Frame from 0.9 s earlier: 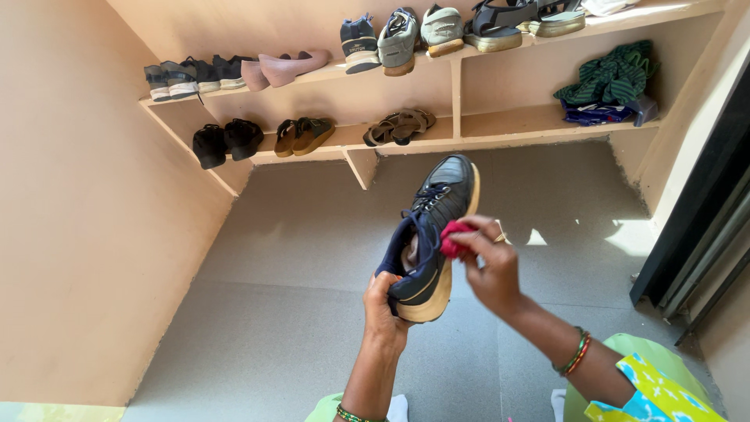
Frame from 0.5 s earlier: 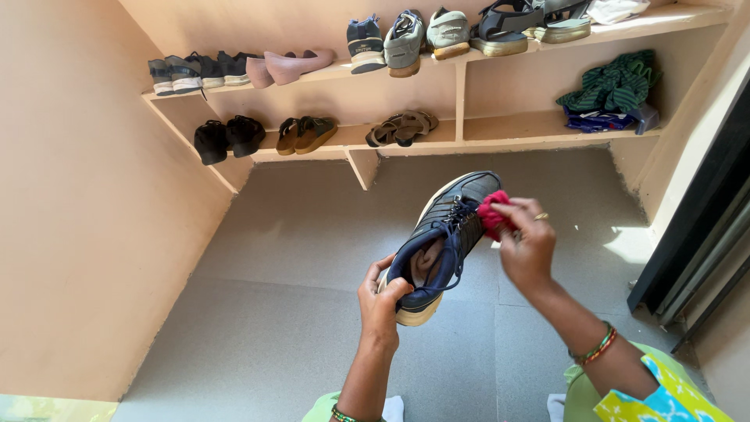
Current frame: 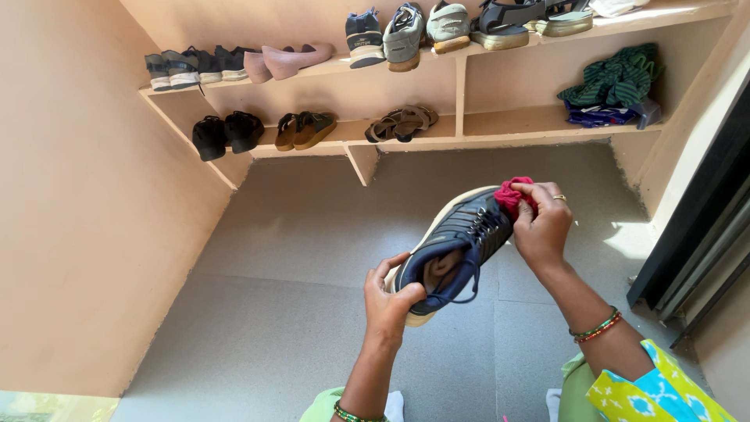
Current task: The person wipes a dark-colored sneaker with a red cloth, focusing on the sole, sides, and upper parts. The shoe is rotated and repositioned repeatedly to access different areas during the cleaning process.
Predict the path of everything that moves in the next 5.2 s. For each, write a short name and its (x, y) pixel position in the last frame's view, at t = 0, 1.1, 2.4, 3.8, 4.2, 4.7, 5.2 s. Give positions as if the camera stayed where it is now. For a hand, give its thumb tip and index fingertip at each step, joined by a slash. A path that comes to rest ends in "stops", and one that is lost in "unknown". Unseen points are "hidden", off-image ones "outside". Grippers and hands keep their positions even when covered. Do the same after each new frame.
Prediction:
navy sneaker with cream sole: (452, 246) (447, 287) (449, 294) (438, 292) stops
red cloth: (512, 196) (456, 244) (455, 255) (450, 266) (448, 263) (438, 270) (435, 274)
left hand: (419, 294)/(409, 258) (437, 302)/(414, 261) (448, 305)/(405, 246) (440, 298)/(401, 248) stops
right hand: (521, 199)/(510, 189) (466, 248)/(452, 247) (456, 258)/(457, 257) (466, 270)/(439, 257) (465, 265)/(443, 258) (457, 273)/(434, 265) (454, 274)/(431, 267)

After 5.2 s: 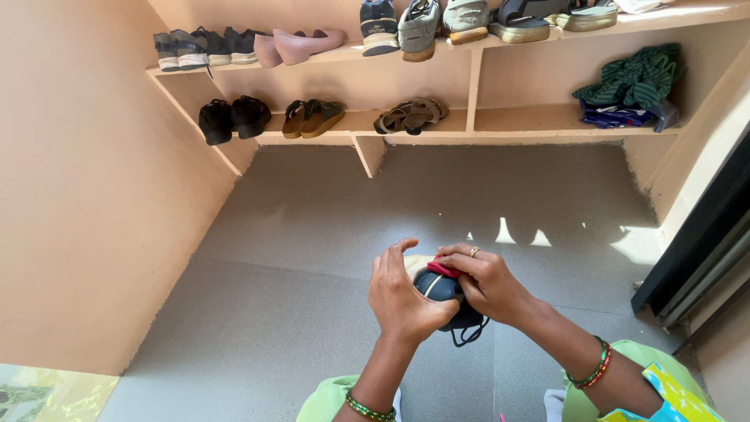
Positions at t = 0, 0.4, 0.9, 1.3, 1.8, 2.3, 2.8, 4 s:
navy sneaker with cream sole: (445, 292) (448, 291) (452, 288) (453, 295) (456, 295) (446, 281) (443, 272) (450, 241)
red cloth: (443, 270) (446, 266) (464, 252) (438, 271) (442, 271) (462, 247) (474, 237) (493, 198)
left hand: (447, 296)/(415, 245) (448, 295)/(416, 245) (453, 296)/(416, 242) (449, 295)/(419, 242) (452, 294)/(419, 240) (441, 290)/(399, 240) (432, 287)/(385, 240) (413, 265)/(411, 248)
right hand: (462, 271)/(439, 263) (462, 267)/(440, 260) (477, 261)/(454, 250) (459, 272)/(430, 264) (465, 270)/(435, 263) (479, 257)/(452, 241) (490, 251)/(465, 231) (508, 221)/(494, 192)

